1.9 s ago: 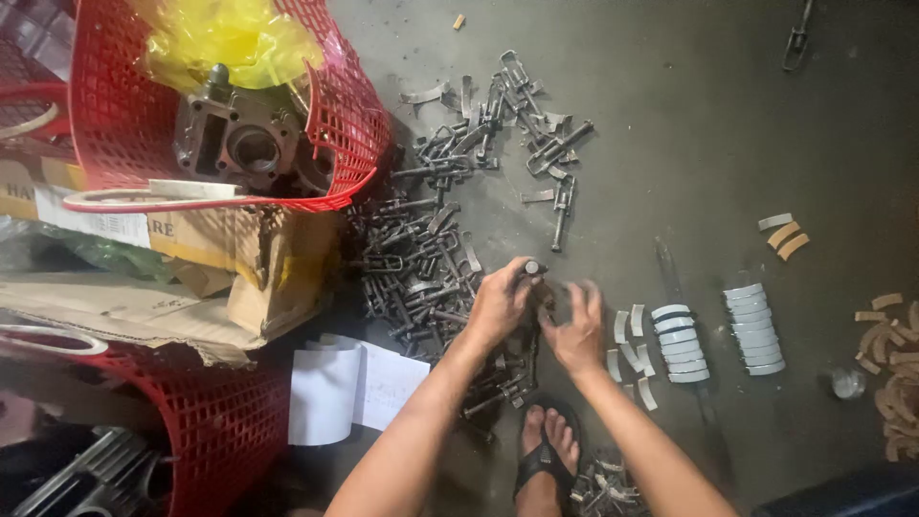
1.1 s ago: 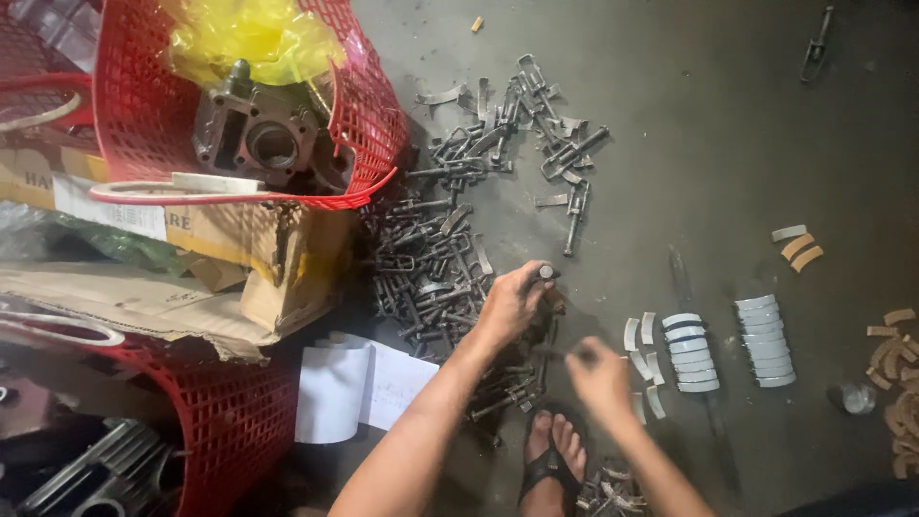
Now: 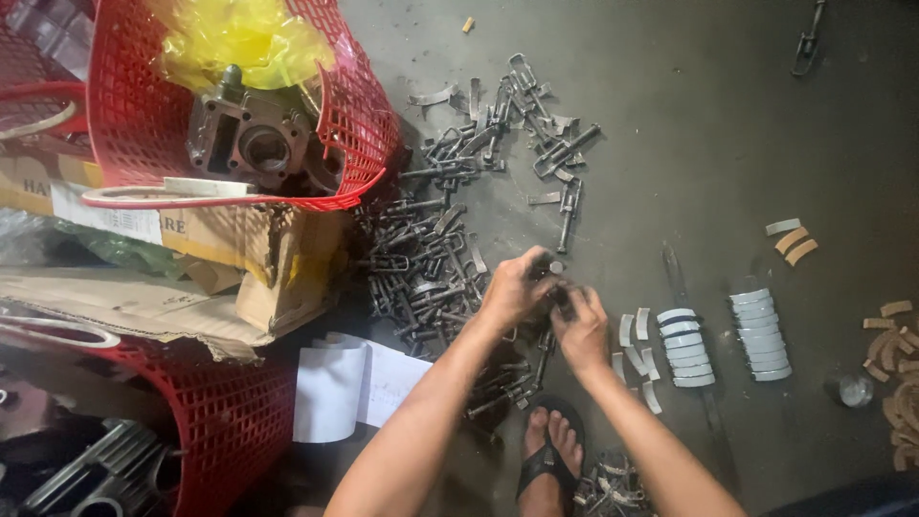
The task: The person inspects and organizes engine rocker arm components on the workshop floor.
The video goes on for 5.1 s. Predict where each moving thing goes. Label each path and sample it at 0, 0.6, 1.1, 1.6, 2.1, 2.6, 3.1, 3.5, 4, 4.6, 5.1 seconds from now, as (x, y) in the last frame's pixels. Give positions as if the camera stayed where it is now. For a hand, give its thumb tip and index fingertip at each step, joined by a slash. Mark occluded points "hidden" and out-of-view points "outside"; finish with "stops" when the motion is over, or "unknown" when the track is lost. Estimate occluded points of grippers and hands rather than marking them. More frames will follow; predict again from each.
steel screw clamp with curved shoe: (553, 281) (553, 284) (555, 292) (545, 343) (536, 383) (532, 390) (534, 396) (535, 392) (527, 382) (521, 373) (521, 373)
dark metal tightening tool: (566, 304) (574, 289) (592, 320) hidden hidden hidden hidden hidden (573, 397) (566, 425) (572, 418)
left hand: (556, 278)/(553, 257) (547, 294)/(529, 236) (550, 296)/(535, 273) (538, 359)/(527, 319) (522, 392)/(524, 342) (518, 393)/(517, 349) (522, 402)/(520, 351) (523, 405)/(519, 342) (513, 385)/(513, 334) (501, 375)/(496, 319) (500, 374)/(495, 319)
right hand: (556, 311)/(564, 286) (553, 284)/(562, 267) (573, 313)/(583, 304) (552, 357)/(559, 341) (548, 373)/(552, 364) (548, 367)/(538, 371) (540, 376)/(543, 374) (547, 376)/(547, 375) (550, 428)/(557, 393) (558, 402)/(563, 402) (554, 408)/(564, 386)

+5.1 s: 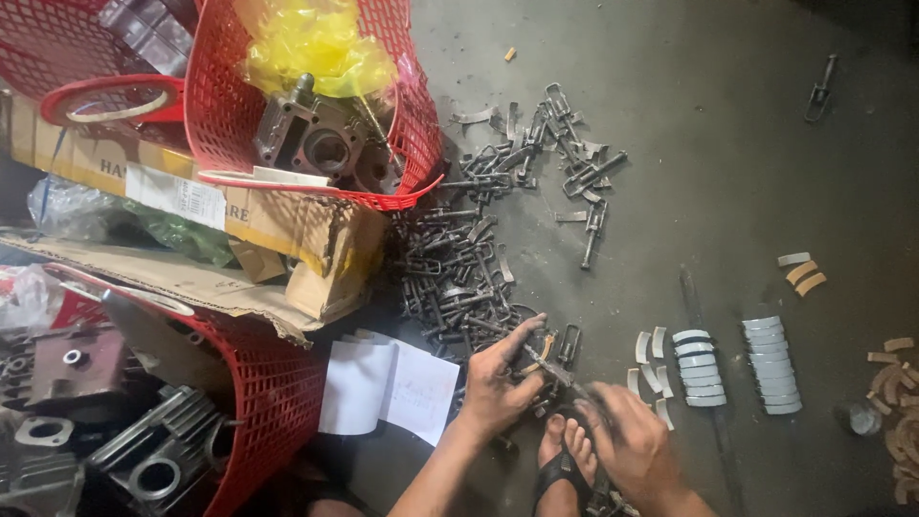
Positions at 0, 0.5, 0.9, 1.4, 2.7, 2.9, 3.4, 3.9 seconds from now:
steel screw clamp with curved shoe: (556, 371) (557, 372) (558, 376) (560, 377) (582, 382) (585, 380) (582, 386) (567, 385)
dark metal tightening tool: (603, 416) (599, 424) (608, 412) (603, 440) hidden hidden hidden hidden
left hand: (536, 370)/(535, 317) (539, 376)/(538, 320) (543, 386)/(549, 334) (543, 385)/(549, 336) (559, 390)/(550, 364) (560, 391)/(552, 365) (562, 416)/(550, 328) (550, 402)/(559, 348)
right hand: (586, 407)/(595, 386) (600, 395)/(592, 402) (600, 397)/(596, 391) (608, 412)/(599, 411) (597, 369)/(596, 361) (600, 369)/(598, 363) (595, 371)/(590, 366) (580, 367)/(574, 368)

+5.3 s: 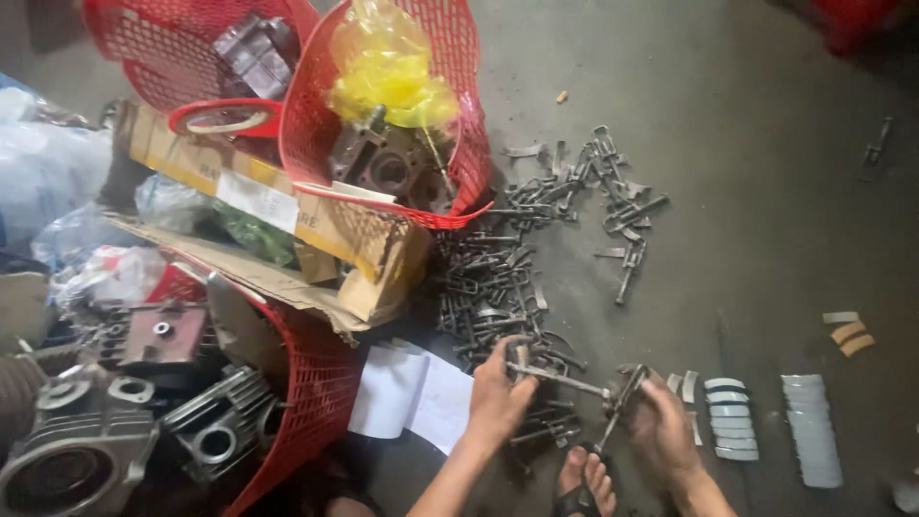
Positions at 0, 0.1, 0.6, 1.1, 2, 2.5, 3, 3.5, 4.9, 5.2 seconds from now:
steel screw clamp with curved shoe: (549, 376) (543, 375) (540, 383) (549, 396) (562, 404) (562, 406) (557, 408) (579, 411) (571, 392) (567, 389)
dark metal tightening tool: (620, 405) (627, 401) (583, 404) (595, 418) (637, 425) (643, 421) (640, 418) (645, 434) (607, 439) (607, 440)
left hand: (530, 376)/(523, 340) (530, 376)/(524, 346) (531, 391)/(538, 373) (541, 408)/(550, 394) (552, 403)/(554, 372) (554, 407)/(555, 382) (544, 402)/(546, 376) (577, 406)/(574, 378) (560, 414)/(533, 319) (553, 409)/(525, 322)
right hand: (640, 389)/(627, 372) (656, 383)/(625, 372) (566, 408)/(586, 378) (579, 408)/(591, 386) (631, 407)/(631, 404) (638, 401)/(638, 394) (634, 389)/(611, 406) (643, 406)/(620, 415) (608, 419)/(612, 458) (614, 415)/(600, 454)

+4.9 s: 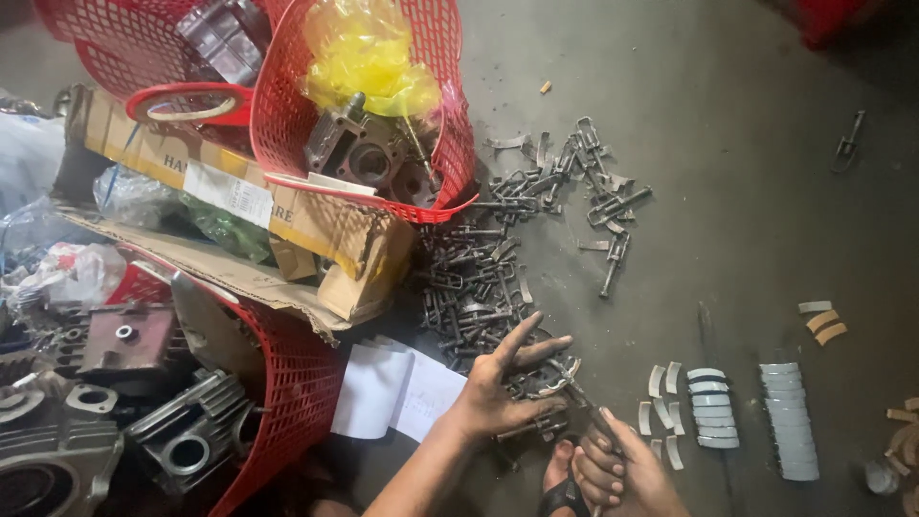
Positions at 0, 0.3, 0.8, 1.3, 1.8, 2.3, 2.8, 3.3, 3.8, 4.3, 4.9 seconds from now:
steel screw clamp with curved shoe: (570, 385) (566, 382) (563, 374) (563, 384) (564, 389) (633, 441) hidden hidden hidden hidden hidden
dark metal tightening tool: (606, 431) (605, 432) (623, 439) (628, 450) (632, 454) hidden hidden hidden hidden (728, 368) (663, 351)
steel screw clamp with round bolt head: hidden hidden hidden hidden hidden hidden hidden hidden hidden (501, 278) (537, 294)
white-faced curved metal shoe: (705, 373) (705, 373) (705, 373) (705, 373) (705, 373) (705, 373) (705, 373) (705, 373) (705, 373) (705, 373) (625, 329)
left hand: (561, 406)/(535, 311) (554, 401)/(527, 315) (524, 373)/(489, 290) (489, 353)/(484, 331) (499, 375)/(495, 354) (477, 356)/(473, 342) (467, 346)/(457, 329) (442, 283)/(431, 260) (472, 236)/(475, 224) (516, 274)/(514, 269) (554, 292)/(544, 287)
right hand: (607, 412)/(611, 450) (613, 407)/(599, 446) (599, 428)/(604, 409) (599, 436)/(607, 415) (606, 435)/(607, 419) (646, 487)/(650, 473) unknown

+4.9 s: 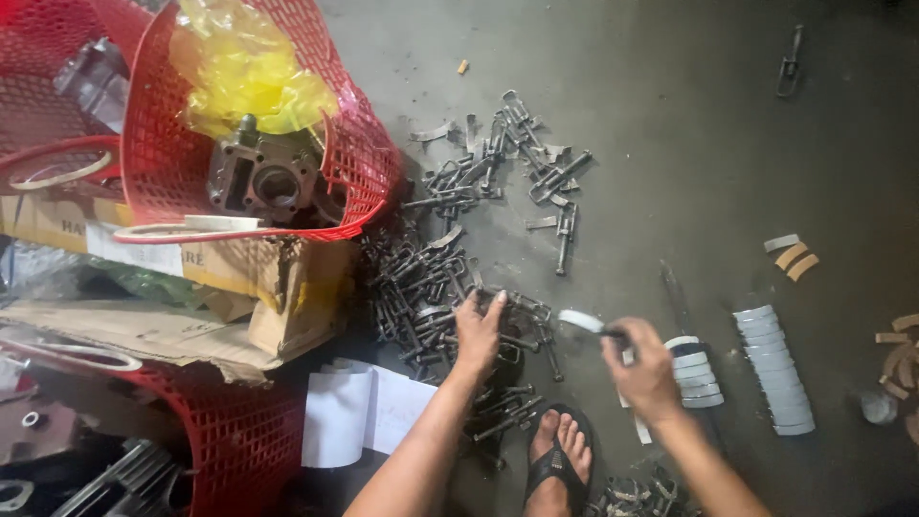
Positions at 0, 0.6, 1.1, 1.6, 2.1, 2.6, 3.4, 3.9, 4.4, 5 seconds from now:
dark metal tightening tool: (619, 339) (573, 327) (632, 325) (623, 318) (614, 312) (592, 326) (567, 321) hidden hidden (586, 308)
steel screw clamp with round bolt head: (485, 299) (521, 297) (528, 291) (529, 292) (530, 291) (533, 291) (531, 293) (527, 312) (525, 319) (528, 304)
white-faced curved metal shoe: (580, 320) (551, 309) (551, 302) (551, 303) (553, 303) (548, 306) (543, 310) hidden hidden hidden
curved tan friction pad: (641, 349) (641, 349) (623, 334) (604, 318) (585, 302) (565, 309) (550, 305) stops
left hand: (501, 295)/(492, 290) (532, 300)/(528, 288) (538, 294)/(535, 280) (538, 294)/(534, 282) (540, 292)/(536, 282) (541, 293)/(537, 279) (536, 296)/(535, 281) (532, 313)/(534, 299) (529, 321)/(530, 304) (532, 305)/(533, 291)
right hand: (607, 340)/(614, 325) (567, 331)/(576, 311) (618, 322)/(631, 312) (610, 342)/(636, 329) (593, 309)/(607, 306) (577, 326)/(588, 313) (558, 319)/(566, 305) (544, 287)/(532, 262) (501, 277)/(475, 270) (573, 309)/(584, 287)

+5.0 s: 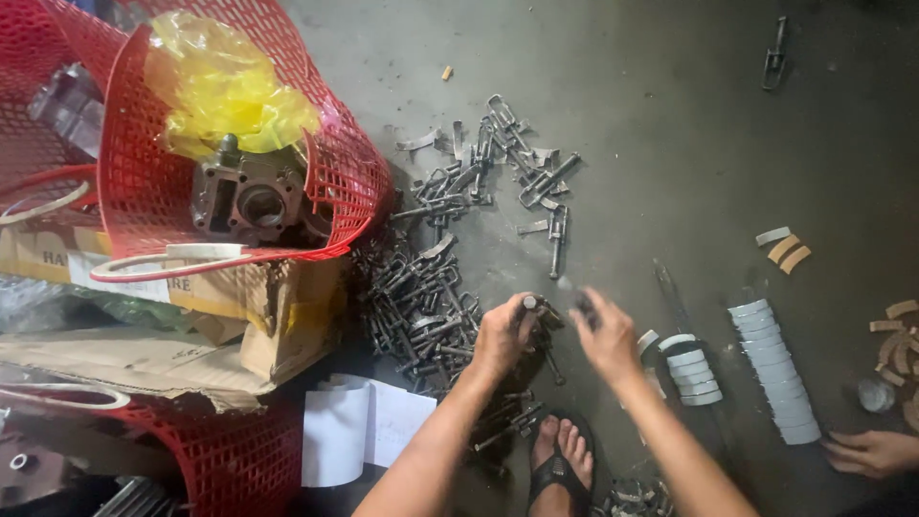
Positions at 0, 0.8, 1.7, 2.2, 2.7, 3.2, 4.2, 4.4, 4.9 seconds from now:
dark metal tightening tool: (587, 312) (576, 331) (571, 330) (573, 325) (572, 314) hidden hidden hidden hidden
steel screw clamp with round bolt head: (528, 310) (546, 302) (549, 294) (551, 292) (555, 290) (554, 303) (531, 400) (514, 433) (482, 504)
white-faced curved metal shoe: hidden hidden hidden hidden hidden (544, 300) (522, 390) (504, 426) (450, 470)
curved tan friction pad: (547, 314) hidden hidden hidden hidden hidden (534, 390) (517, 421) (462, 470)
curved steel backing plate: (569, 289) (559, 312) (557, 313) (559, 311) (554, 305) (549, 300) hidden hidden (471, 474)
left hand: (533, 311)/(534, 297) (548, 303)/(549, 288) (554, 296)/(547, 279) (552, 301)/(553, 276) (535, 308)/(558, 265) (553, 313)/(519, 256) (526, 420)/(511, 371) (503, 451)/(487, 402) (458, 507)/(431, 442)
right hand: (574, 313)/(585, 290) (571, 331)/(576, 313) (569, 333)/(572, 312) (567, 328)/(571, 307) (562, 319)/(576, 296) (564, 314)/(569, 297) (540, 410)/(550, 392) (529, 429)/(535, 408) (474, 458)/(484, 445)

